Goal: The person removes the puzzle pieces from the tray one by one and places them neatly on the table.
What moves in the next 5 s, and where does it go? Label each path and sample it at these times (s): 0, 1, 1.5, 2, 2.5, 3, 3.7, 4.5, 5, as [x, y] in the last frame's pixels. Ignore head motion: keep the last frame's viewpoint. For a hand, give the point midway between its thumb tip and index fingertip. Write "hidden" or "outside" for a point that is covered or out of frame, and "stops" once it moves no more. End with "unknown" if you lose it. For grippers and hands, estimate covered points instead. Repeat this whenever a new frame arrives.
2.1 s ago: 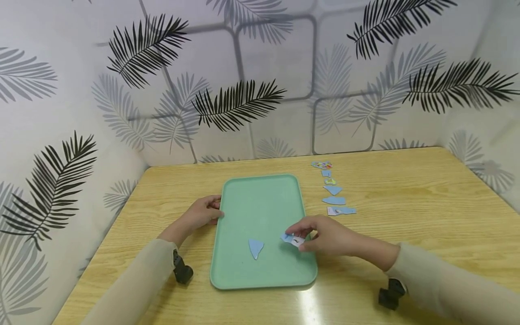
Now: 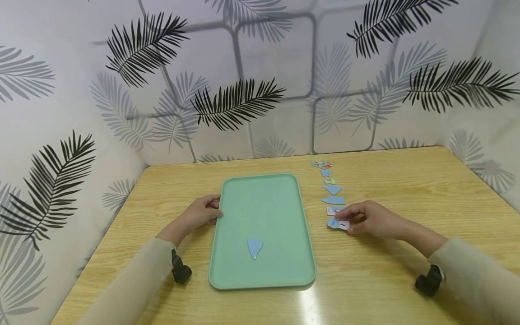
right hand: [335, 219] [337, 219] [337, 219] [333, 216] [315, 217] [294, 223] [267, 235] [255, 238] [253, 240]

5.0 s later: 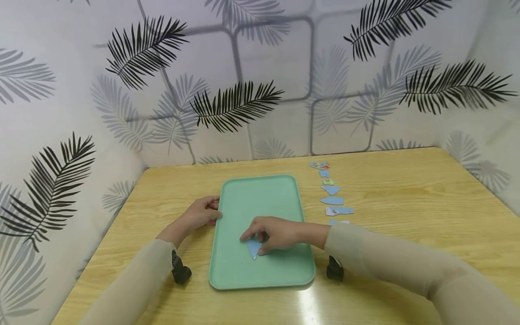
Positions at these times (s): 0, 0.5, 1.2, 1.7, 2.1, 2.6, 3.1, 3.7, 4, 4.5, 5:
plain blue triangular puzzle piece: [253, 248] [253, 248] [254, 248] [256, 246] [264, 240] [284, 231] [303, 229] [324, 232] [332, 235] [342, 236] [342, 239]
right hand: [253, 240] [253, 242] [255, 243] [257, 239] [265, 234] [282, 226] [301, 227] [321, 230] [328, 232] [336, 232] [337, 234]

